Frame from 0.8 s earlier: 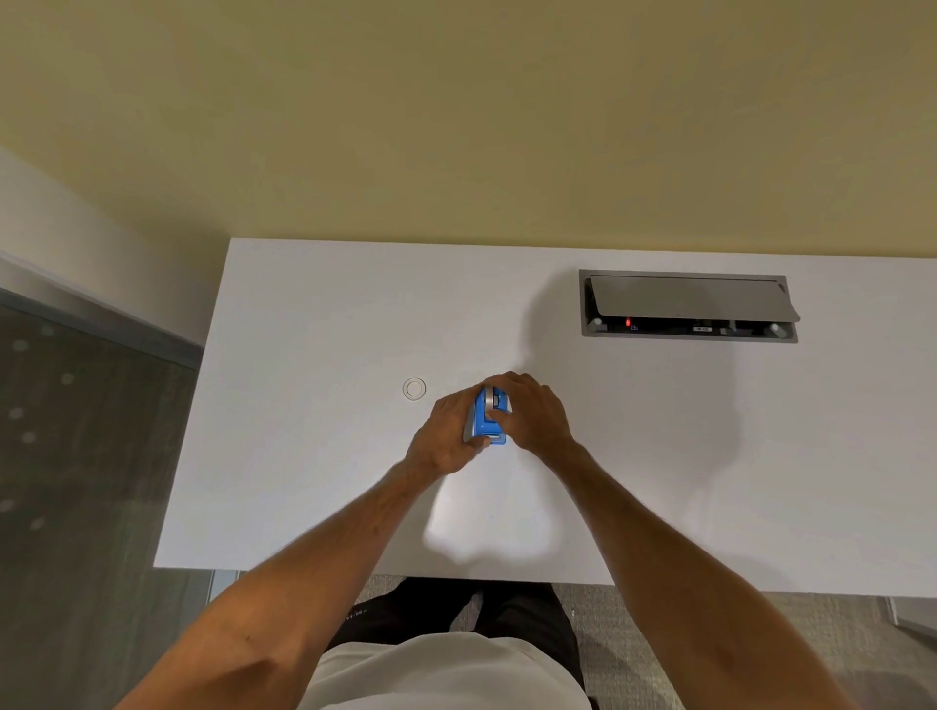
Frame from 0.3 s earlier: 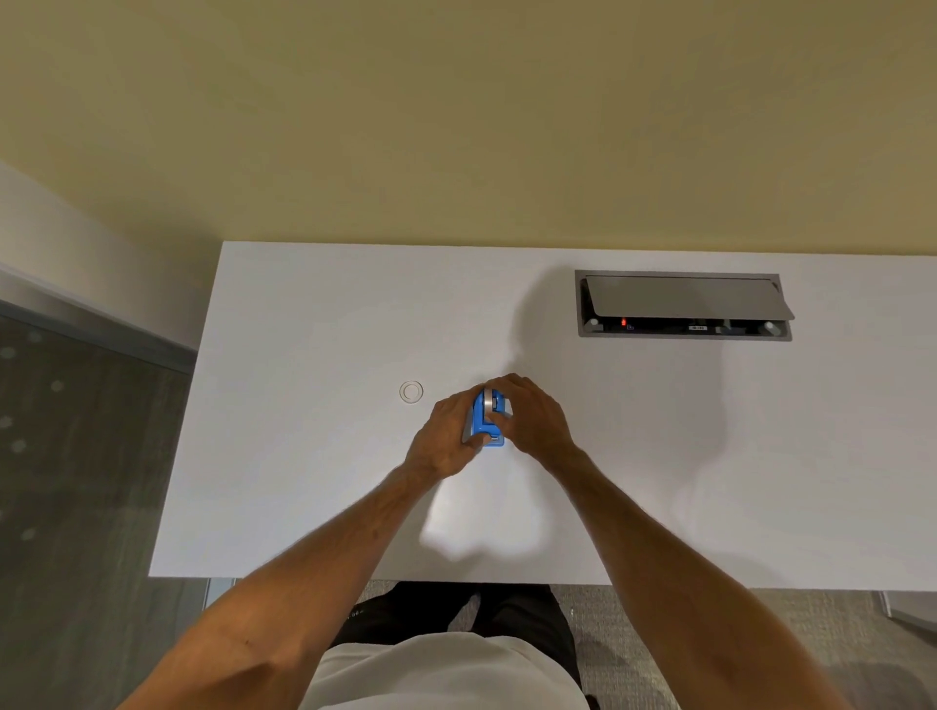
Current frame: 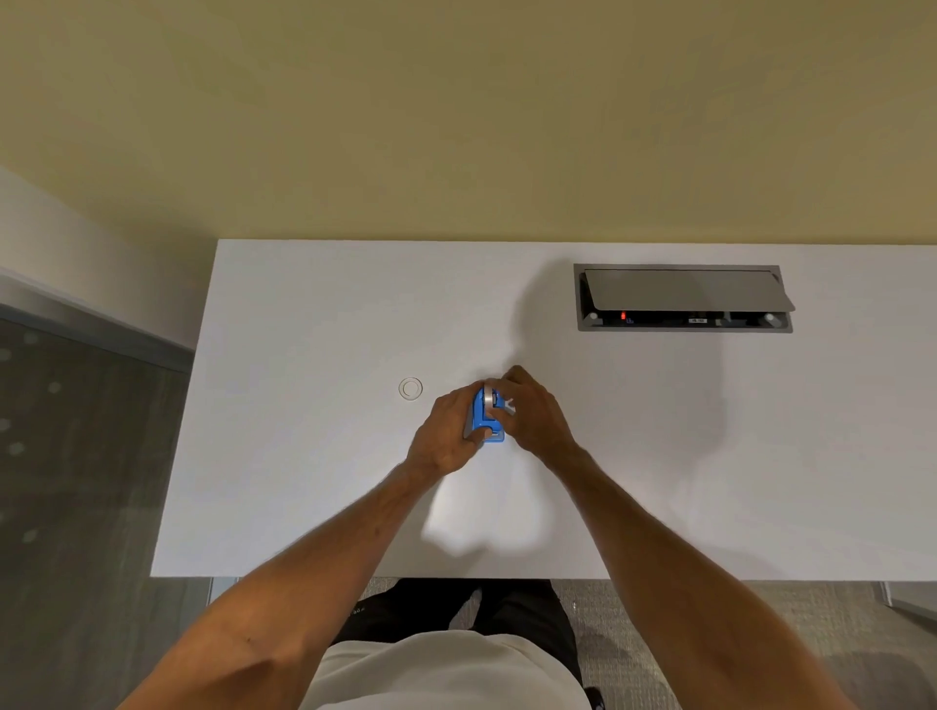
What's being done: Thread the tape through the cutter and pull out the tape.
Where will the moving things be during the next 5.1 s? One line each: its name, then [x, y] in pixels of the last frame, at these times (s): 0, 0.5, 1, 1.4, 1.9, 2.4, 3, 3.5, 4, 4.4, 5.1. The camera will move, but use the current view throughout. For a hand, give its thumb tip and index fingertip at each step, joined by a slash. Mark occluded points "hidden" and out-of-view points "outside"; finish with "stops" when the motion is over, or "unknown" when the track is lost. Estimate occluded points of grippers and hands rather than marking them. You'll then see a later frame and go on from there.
left hand: [492, 427]/[483, 389] [497, 428]/[484, 390] [494, 422]/[487, 392] [497, 404]/[485, 391] [494, 407]/[482, 384] [486, 416]/[478, 393] [469, 422]/[481, 389] [480, 416]/[482, 393] [473, 423]/[482, 391] [486, 415]/[485, 391] [483, 417]/[482, 392]
right hand: [490, 404]/[496, 388] [488, 402]/[495, 383] [492, 405]/[497, 372] [493, 392]/[499, 385] [484, 394]/[494, 390] [479, 398]/[487, 383] [495, 397]/[496, 426] [484, 399]/[491, 414] [494, 417]/[494, 423] [493, 405]/[495, 394] [480, 400]/[489, 385]

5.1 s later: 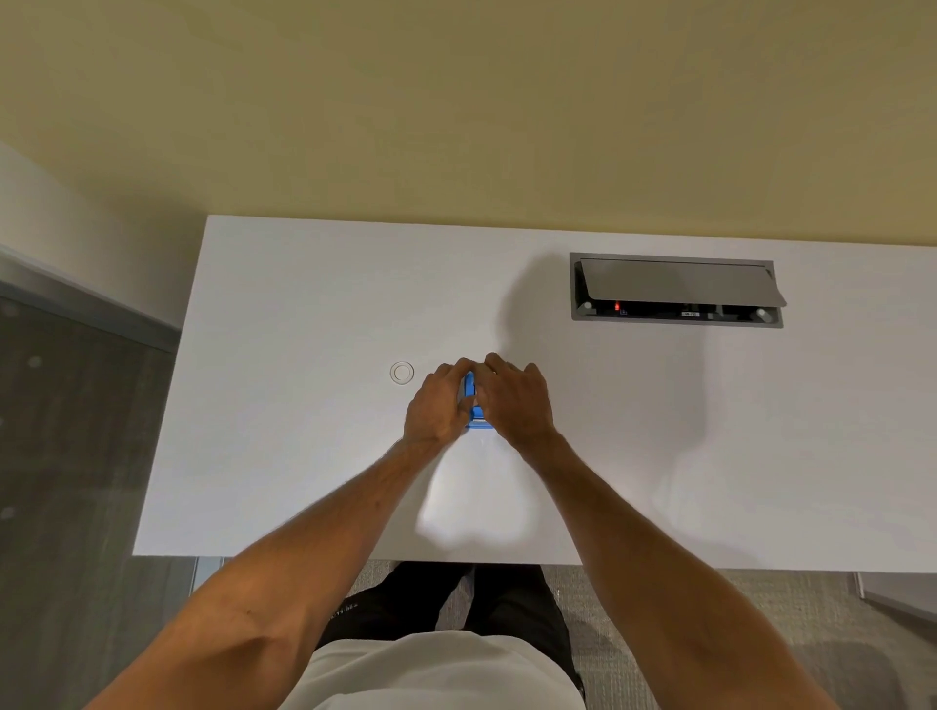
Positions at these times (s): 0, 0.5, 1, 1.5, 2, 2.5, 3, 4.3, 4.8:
left hand: [475, 401]/[475, 377] [473, 393]/[473, 373] [465, 400]/[473, 379] [460, 407]/[472, 379] [475, 423]/[472, 372] [484, 418]/[468, 372] [485, 418]/[467, 372] [445, 423]/[462, 369] [449, 427]/[457, 378]
right hand: [472, 384]/[482, 370] [489, 382]/[490, 378] [480, 387]/[482, 410] [476, 410]/[483, 410] [481, 416]/[479, 415] [478, 431]/[479, 434] [479, 429]/[481, 430] [484, 425]/[484, 435] [498, 426]/[504, 437]

